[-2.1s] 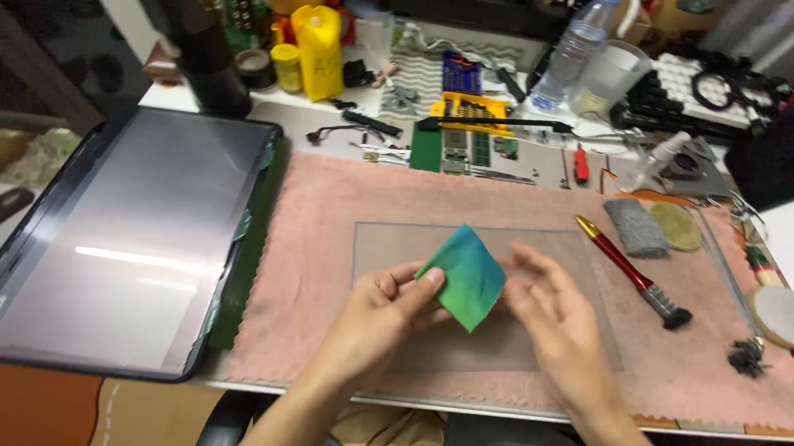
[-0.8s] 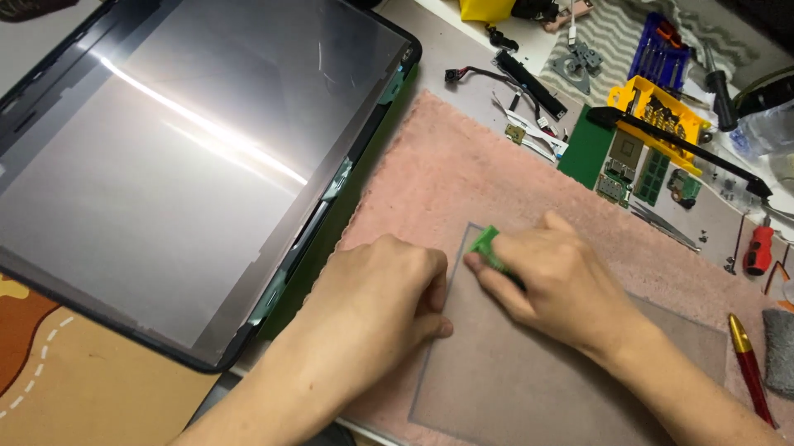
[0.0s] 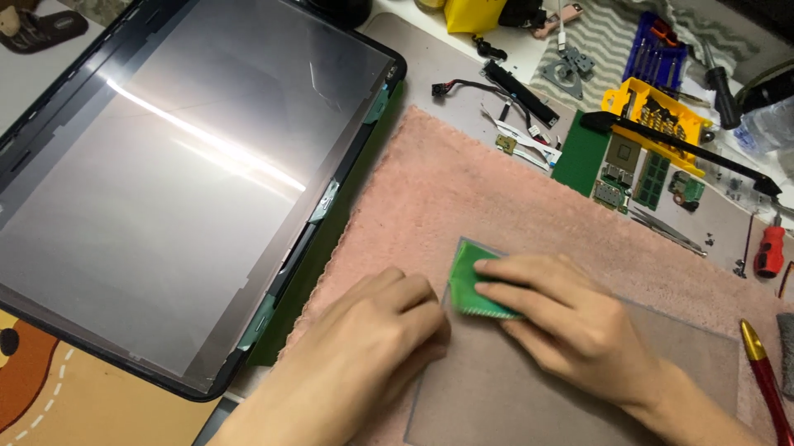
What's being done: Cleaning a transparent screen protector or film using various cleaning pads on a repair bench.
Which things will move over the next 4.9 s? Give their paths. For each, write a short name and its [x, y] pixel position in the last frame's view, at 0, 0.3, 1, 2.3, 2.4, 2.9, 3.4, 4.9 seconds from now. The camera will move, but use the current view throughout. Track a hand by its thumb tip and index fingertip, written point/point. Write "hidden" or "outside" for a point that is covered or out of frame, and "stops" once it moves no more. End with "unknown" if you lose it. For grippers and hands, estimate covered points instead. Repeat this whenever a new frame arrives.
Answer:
green-blue cleaning cloth: [480, 280] [482, 286] [465, 265] [459, 286] [469, 259] [481, 243] [413, 353] [505, 244]
left hand: [449, 343]/[422, 347] [446, 358]/[432, 355] [446, 387]/[439, 356] outside outside outside/[515, 426] outside/[508, 442] outside
right hand: [499, 316]/[480, 291] [479, 315]/[469, 279] [478, 281]/[461, 255] [461, 316]/[453, 312] [473, 286]/[460, 259] [482, 246]/[464, 275] [437, 362]/[405, 349] [503, 263]/[495, 239]

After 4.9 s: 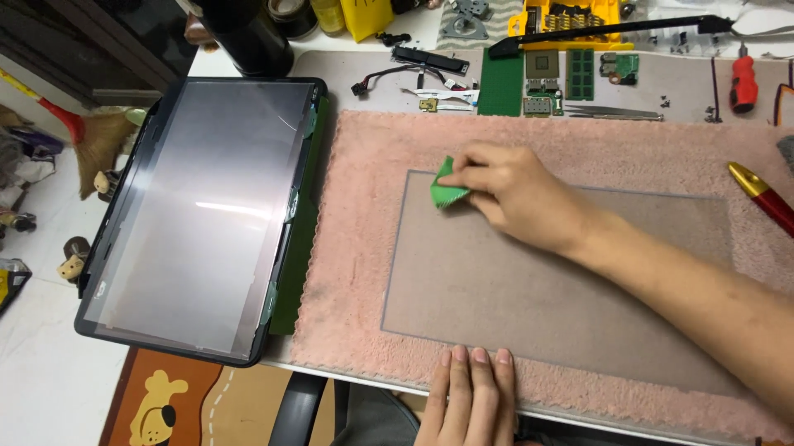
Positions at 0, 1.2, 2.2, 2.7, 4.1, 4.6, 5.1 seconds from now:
green-blue cleaning cloth: [447, 186] [435, 334] [434, 172] [466, 321] [497, 330] [530, 179] [535, 331]
left hand: [542, 443]/[503, 353] [534, 430]/[498, 358] [537, 440]/[505, 351] [500, 394]/[500, 346] [498, 397]/[511, 356] [506, 390]/[525, 365] [495, 385]/[522, 360]
right hand: [453, 202]/[435, 185] [447, 340]/[424, 338] [444, 176]/[424, 173] [480, 331]/[455, 321] [518, 336]/[483, 329] [538, 186]/[516, 179] [573, 342]/[528, 329]

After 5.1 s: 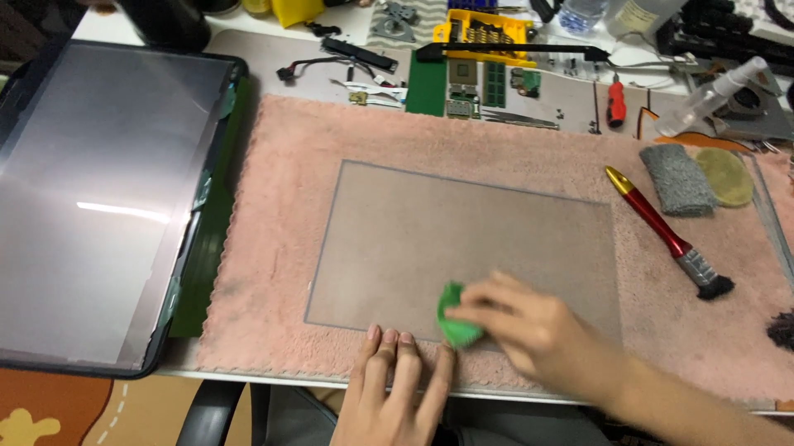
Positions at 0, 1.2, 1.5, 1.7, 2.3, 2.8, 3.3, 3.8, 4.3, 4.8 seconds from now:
green-blue cleaning cloth: [457, 316] [399, 290] [407, 271] [430, 158] [436, 261] [443, 261] [468, 182] [472, 325] [495, 171] [517, 330]
left hand: [420, 371]/[445, 344] [450, 391]/[429, 326] [427, 372]/[431, 322] [431, 387]/[428, 325] [427, 369]/[434, 326] [447, 380]/[438, 327] [468, 392]/[458, 337] [451, 367]/[454, 336] [477, 396]/[462, 324] [534, 411]/[507, 344]
right hand: [489, 324]/[450, 315] [413, 300]/[390, 296] [425, 280]/[399, 278] [439, 165]/[421, 160] [455, 272]/[430, 270] [468, 268]/[432, 266] [481, 192]/[457, 184] [489, 332]/[464, 325] [512, 182]/[485, 172] [537, 336]/[512, 327]

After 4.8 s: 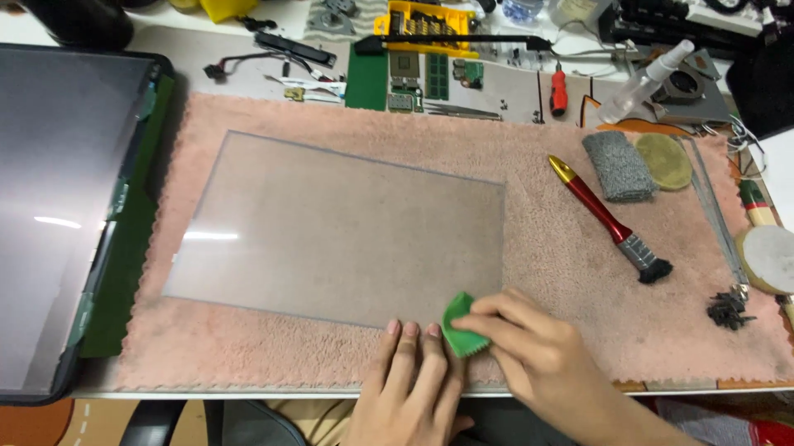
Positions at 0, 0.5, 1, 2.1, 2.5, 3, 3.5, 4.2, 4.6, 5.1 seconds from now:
green-blue cleaning cloth: [463, 326] [475, 173] [442, 173] [428, 175] [496, 170] [229, 234] [445, 190] [253, 256] [313, 237] [519, 209]
transparent rectangular sheet: [351, 233] [351, 233] [351, 233] [351, 233] [351, 233] [393, 260] [392, 260] [390, 262] [391, 255] [383, 251]
left hand: [485, 406]/[458, 341] [488, 417]/[461, 335] [417, 334]/[401, 332] [241, 274]/[225, 263] [221, 297]/[228, 254] [251, 323]/[198, 181] [246, 317]/[209, 187] [253, 358]/[212, 202] [255, 348]/[221, 197] [260, 328]/[231, 198]
right hand: [483, 331]/[458, 324] [477, 180]/[462, 171] [429, 169]/[423, 153] [446, 187]/[416, 168] [489, 169]/[489, 154] [241, 244]/[225, 235] [451, 209]/[434, 197] [265, 270]/[244, 257] [323, 250]/[307, 237] [510, 209]/[506, 202]

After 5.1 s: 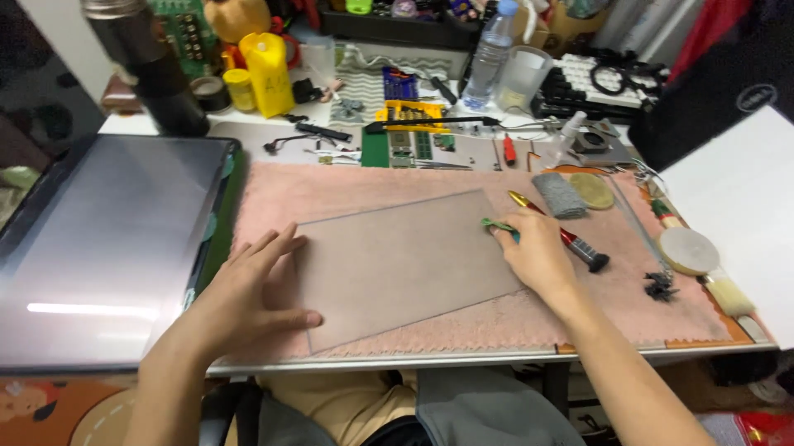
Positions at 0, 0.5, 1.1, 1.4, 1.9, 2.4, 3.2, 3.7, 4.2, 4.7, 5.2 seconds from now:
green-blue cleaning cloth: [501, 228] [290, 299] [507, 239] [353, 287] [482, 261] [562, 253] [558, 251] [585, 246] [573, 247] [562, 249] [645, 226]
transparent rectangular sheet: [404, 263] [408, 256] [399, 257] [407, 258] [395, 261] [402, 260] [397, 253] [433, 270] [421, 279] [409, 277] [388, 262]
left hand: [317, 321]/[295, 226] [311, 330]/[302, 237] [315, 313]/[314, 255] [321, 283]/[321, 260] [312, 283]/[313, 249] [304, 251]/[271, 217] [295, 217]/[307, 193] [293, 224]/[302, 200] [285, 231]/[298, 207] [274, 234]/[283, 209] [282, 232]/[294, 204]
right hand: [494, 228]/[491, 225] [300, 304]/[280, 293] [498, 241]/[496, 232] [359, 295]/[344, 282] [486, 269]/[472, 262] [567, 238]/[557, 230] [578, 242]/[570, 229] [588, 236]/[576, 222] [582, 239]/[570, 227] [584, 235]/[567, 221] [664, 217]/[655, 213]

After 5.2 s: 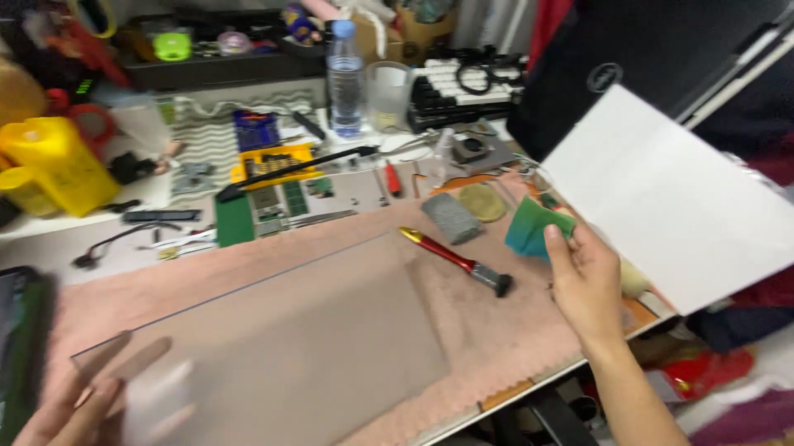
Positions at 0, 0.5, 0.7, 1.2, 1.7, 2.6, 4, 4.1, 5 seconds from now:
green-blue cleaning cloth: [537, 230] [505, 257] [505, 257] [505, 257] [505, 257] [505, 257] [505, 257] hidden hidden
round white polishing pad: [580, 243] [580, 243] [583, 241] [417, 292] [142, 353] [151, 377] [177, 391] [156, 419] [195, 424]
right hand: [547, 231]/[539, 227] [589, 232]/[587, 206] [565, 249]/[577, 208] [422, 321]/[401, 273] [131, 392]/[93, 372] [114, 407]/[99, 393] [152, 435]/[131, 424] outside outside

